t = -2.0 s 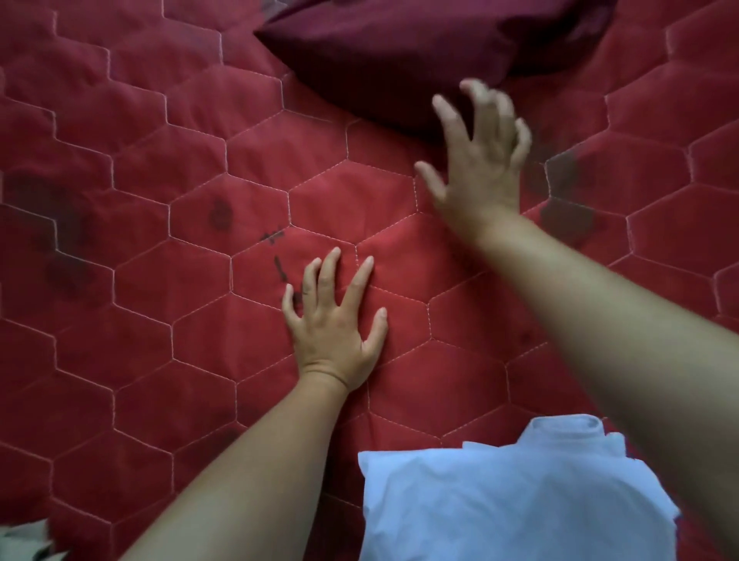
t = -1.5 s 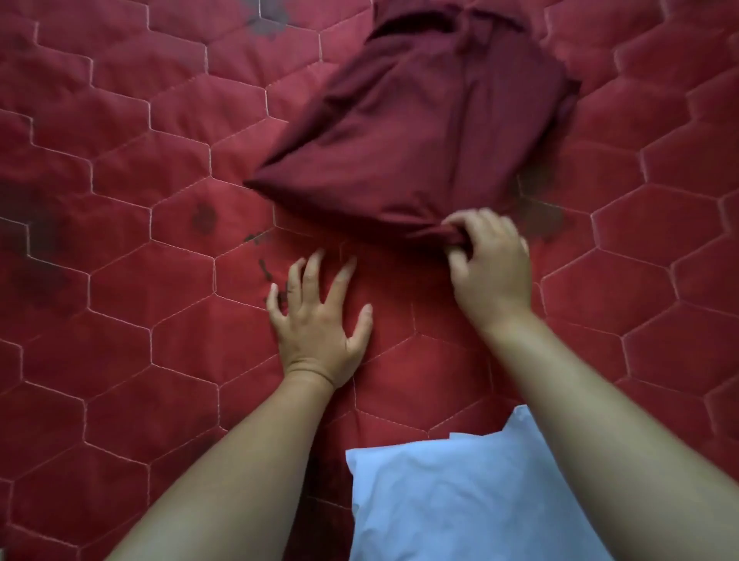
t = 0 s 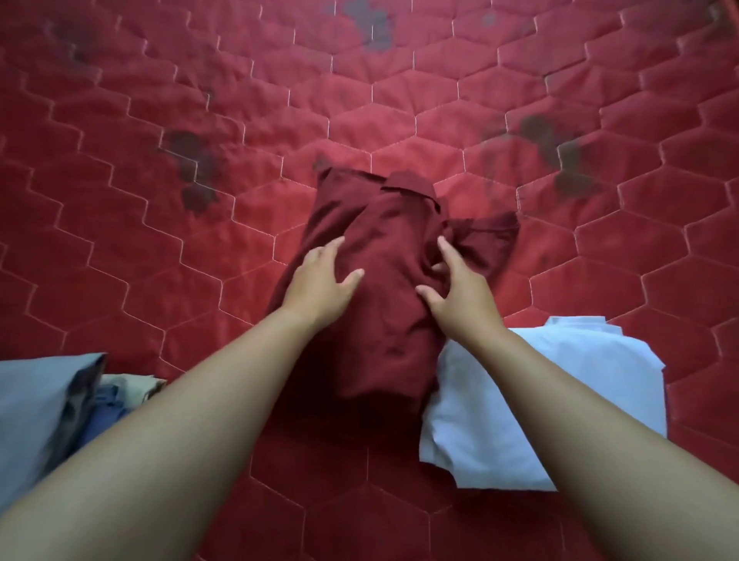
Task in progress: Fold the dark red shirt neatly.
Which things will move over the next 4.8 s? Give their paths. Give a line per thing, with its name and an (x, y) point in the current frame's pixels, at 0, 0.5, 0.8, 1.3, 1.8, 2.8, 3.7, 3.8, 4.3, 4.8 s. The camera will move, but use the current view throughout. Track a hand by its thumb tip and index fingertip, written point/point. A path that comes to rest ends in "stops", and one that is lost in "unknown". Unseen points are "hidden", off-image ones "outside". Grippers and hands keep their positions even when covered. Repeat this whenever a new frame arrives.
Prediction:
dark red shirt: (381, 283) (343, 317) (362, 325) (333, 321) hidden hidden hidden hidden hidden hidden
left hand: (361, 272)/(342, 239) (292, 315)/(301, 283) (390, 233)/(358, 211) (261, 264)/(274, 240) unknown
right hand: (416, 288)/(436, 241) (430, 288)/(437, 270) (426, 263)/(430, 256) (397, 238)/(396, 246) unknown

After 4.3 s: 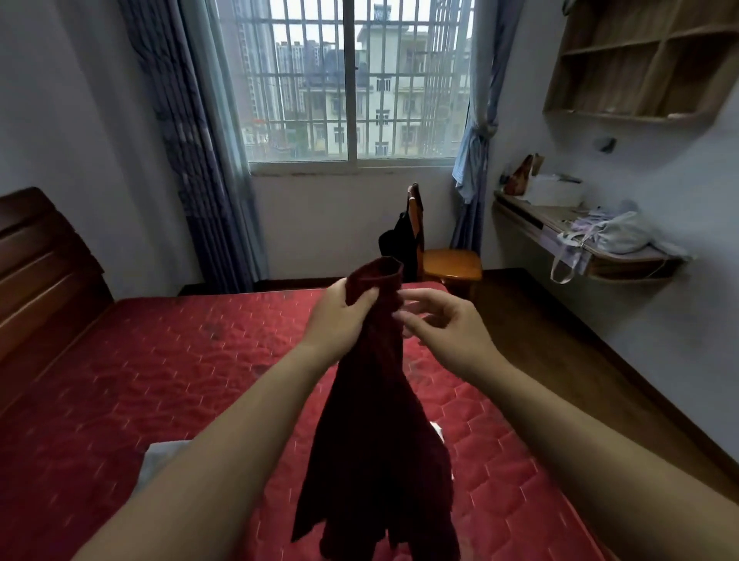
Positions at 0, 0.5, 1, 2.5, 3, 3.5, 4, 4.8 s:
dark red shirt: (375, 428) (351, 403) (342, 426) (445, 452) outside outside outside (323, 497)
left hand: (382, 285)/(385, 287) (363, 272)/(356, 258) (335, 298)/(328, 279) (363, 426)/(377, 422) outside outside (211, 557)/(231, 544) (285, 449)/(283, 433)
right hand: (397, 315)/(393, 294) (379, 278)/(384, 240) (357, 282)/(359, 259) (482, 307)/(484, 287) (420, 408)/(429, 370) (408, 477)/(420, 436) (387, 419)/(394, 399) (315, 437)/(323, 422)

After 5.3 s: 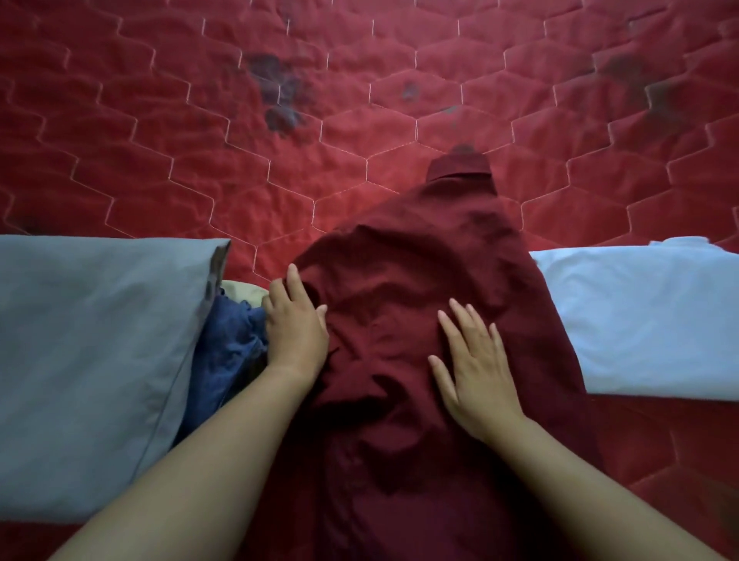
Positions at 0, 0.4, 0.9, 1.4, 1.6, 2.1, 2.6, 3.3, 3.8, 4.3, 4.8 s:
dark red shirt: (416, 370) (411, 369) (457, 432) (439, 381) (448, 364) (388, 306) (397, 314) (397, 314) (397, 314) (389, 322) (407, 252)
left hand: (321, 304)/(283, 265) (316, 323)/(283, 274) (574, 395)/(530, 301) (437, 283)/(414, 258) (438, 289)/(409, 263) (379, 176)/(364, 122) (385, 310)/(387, 273) (376, 316)/(373, 274) (329, 492)/(309, 435) (317, 495)/(293, 432) (337, 254)/(295, 198)
right hand: (431, 356)/(439, 314) (441, 384)/(451, 333) (596, 456)/(611, 398) (492, 277)/(512, 242) (463, 236)/(505, 198) (422, 129)/(458, 83) (422, 316)/(424, 275) (430, 303)/(438, 259) (476, 500)/(495, 440) (452, 535)/(473, 476) (521, 266)/(535, 236)

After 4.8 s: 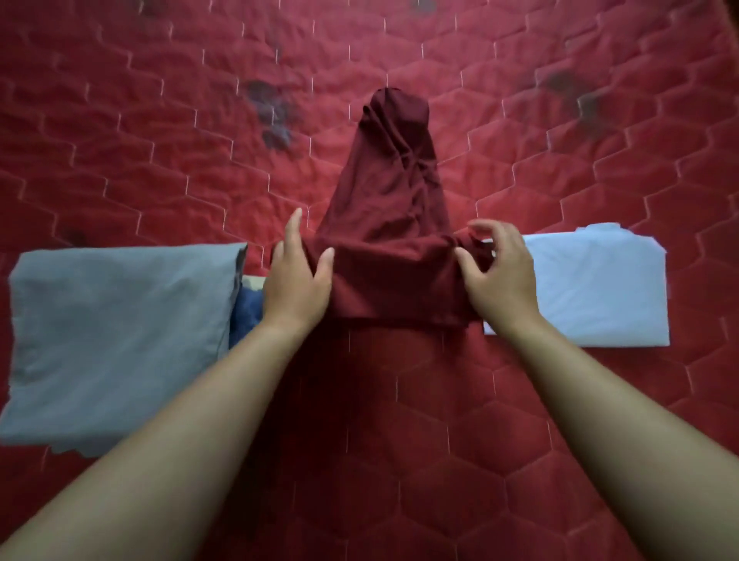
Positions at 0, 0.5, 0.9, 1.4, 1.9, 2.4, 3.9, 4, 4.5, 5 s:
dark red shirt: (390, 243) (387, 229) (386, 229) (394, 306) (401, 331) (390, 303) (385, 293) (389, 319) (391, 335) (394, 338)
left hand: (328, 249)/(296, 209) (359, 291)/(352, 256) (347, 314)/(348, 283) (375, 414)/(375, 391) (354, 336)/(365, 321) (362, 202)/(343, 161) (356, 403)/(359, 389) (360, 423)/(361, 408) (354, 305)/(338, 275) (376, 307)/(326, 281)
right hand: (459, 251)/(469, 229) (393, 310)/(404, 260) (418, 302)/(417, 289) (444, 413)/(445, 391) (446, 327)/(442, 318) (426, 193)/(436, 158) (443, 393)/(444, 389) (455, 413)/(457, 407) (429, 286)/(441, 255) (420, 298)/(451, 262)

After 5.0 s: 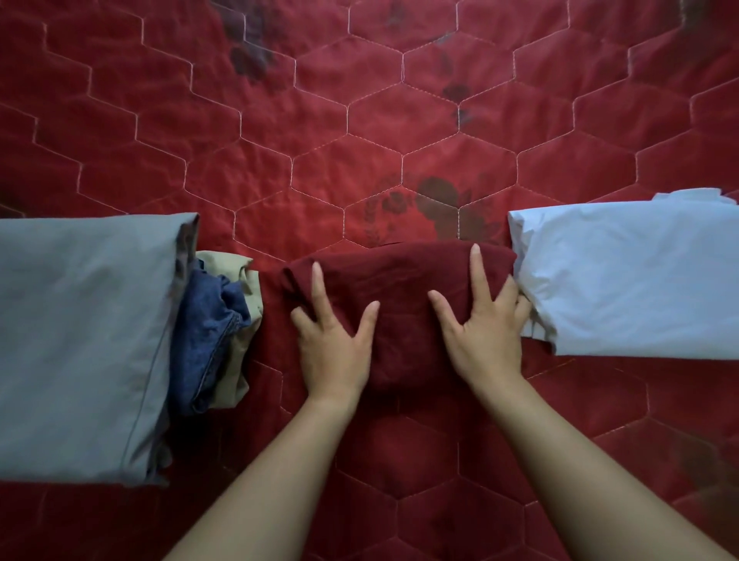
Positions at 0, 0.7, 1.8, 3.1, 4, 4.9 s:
dark red shirt: (402, 312) (586, 298) (613, 277) (601, 322) hidden hidden
left hand: (375, 301)/(310, 264) (631, 285)/(586, 213) (616, 265)/(600, 220) (634, 280)/(573, 226) unknown
right hand: (433, 290)/(479, 242) (674, 284)/outside outside (736, 303)/outside unknown

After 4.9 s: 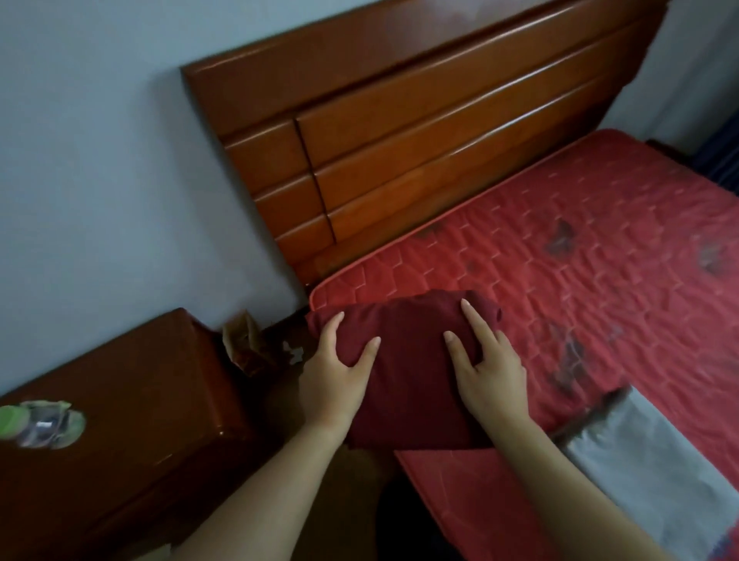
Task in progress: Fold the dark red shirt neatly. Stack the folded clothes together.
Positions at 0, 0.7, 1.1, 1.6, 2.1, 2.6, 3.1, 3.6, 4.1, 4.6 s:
dark red shirt: (410, 368) (362, 292) (364, 299) (366, 295) (366, 295) (366, 295) (366, 295) (366, 295) (366, 295) hidden
folded white shirt: hidden hidden (375, 251) (415, 314) stops
stack of folded trousers, gray on top: (652, 474) (652, 474) (652, 474) (652, 474) (652, 474) (652, 474) (652, 474) (652, 474) (642, 473) (638, 471)
left hand: (379, 337)/(344, 310) (341, 271)/(322, 264) (341, 295)/(321, 281) (365, 296)/(359, 277) (458, 287)/(458, 265) (649, 443)/(647, 406) (652, 455)/(661, 430) (627, 444)/(632, 420) (613, 437)/(625, 416) (617, 435)/(625, 415)
right hand: (449, 334)/(467, 297) (375, 258)/(379, 241) (378, 269)/(383, 255) (380, 280)/(387, 263) (490, 296)/(510, 288) (685, 473)/(722, 471) (692, 486)/(721, 478) (664, 482)/(718, 497) stops

